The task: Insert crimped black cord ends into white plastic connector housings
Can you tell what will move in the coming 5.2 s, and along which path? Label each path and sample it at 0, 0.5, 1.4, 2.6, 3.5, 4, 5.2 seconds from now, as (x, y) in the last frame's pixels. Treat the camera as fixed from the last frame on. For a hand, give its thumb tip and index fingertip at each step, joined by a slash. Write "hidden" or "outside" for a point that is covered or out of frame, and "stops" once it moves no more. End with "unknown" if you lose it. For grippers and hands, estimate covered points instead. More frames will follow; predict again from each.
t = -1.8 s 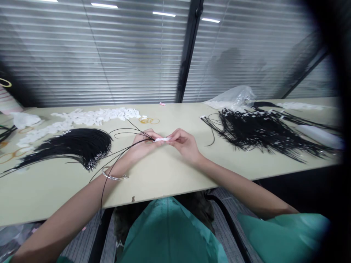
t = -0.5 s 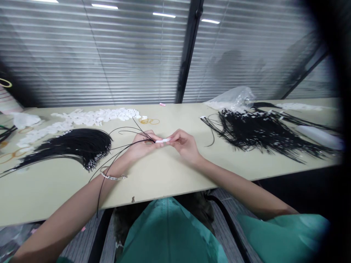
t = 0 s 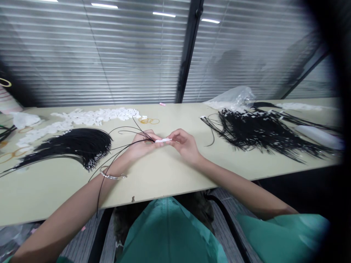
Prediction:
right hand: (168, 143)/(171, 139) (168, 146)/(163, 141) (171, 141)/(168, 142) (172, 145)/(168, 146) stops

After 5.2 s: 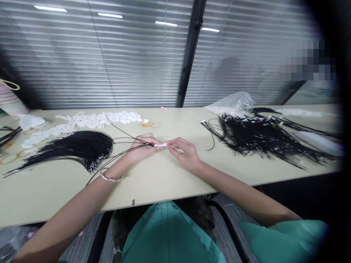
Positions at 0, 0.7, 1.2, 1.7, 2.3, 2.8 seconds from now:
white plastic connector housing: (163, 145) (162, 148) (164, 153) (164, 153) (165, 153) (162, 144)
left hand: (163, 147)/(162, 145) (163, 150)/(160, 148) (162, 154)/(160, 153) unknown
right hand: (172, 149)/(169, 150) (168, 148)/(164, 147) (161, 142)/(156, 142) (138, 139)/(134, 137) (167, 125)/(162, 116) (160, 128)/(155, 132)

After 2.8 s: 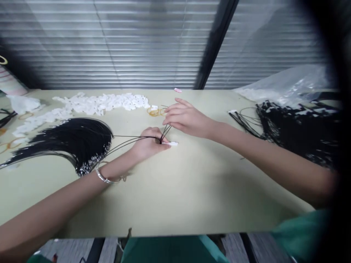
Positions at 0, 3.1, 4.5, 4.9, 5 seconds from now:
small bunch of black cords: (157, 139) (155, 142) (150, 133) stops

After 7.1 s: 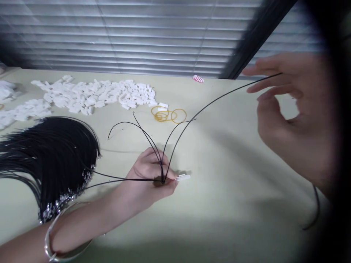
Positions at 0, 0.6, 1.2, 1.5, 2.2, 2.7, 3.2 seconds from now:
left hand: (177, 179)/(181, 181) (177, 180)/(182, 182) (175, 178)/(180, 182) (177, 177)/(178, 183) (178, 177)/(177, 185) (177, 179)/(178, 184) (175, 179)/(175, 185)
right hand: (261, 100)/(252, 69) (218, 121)/(217, 140) (190, 168)/(188, 168) (190, 176)/(187, 178) (190, 175)/(188, 178) (189, 179)/(186, 179) (192, 179)/(186, 181)

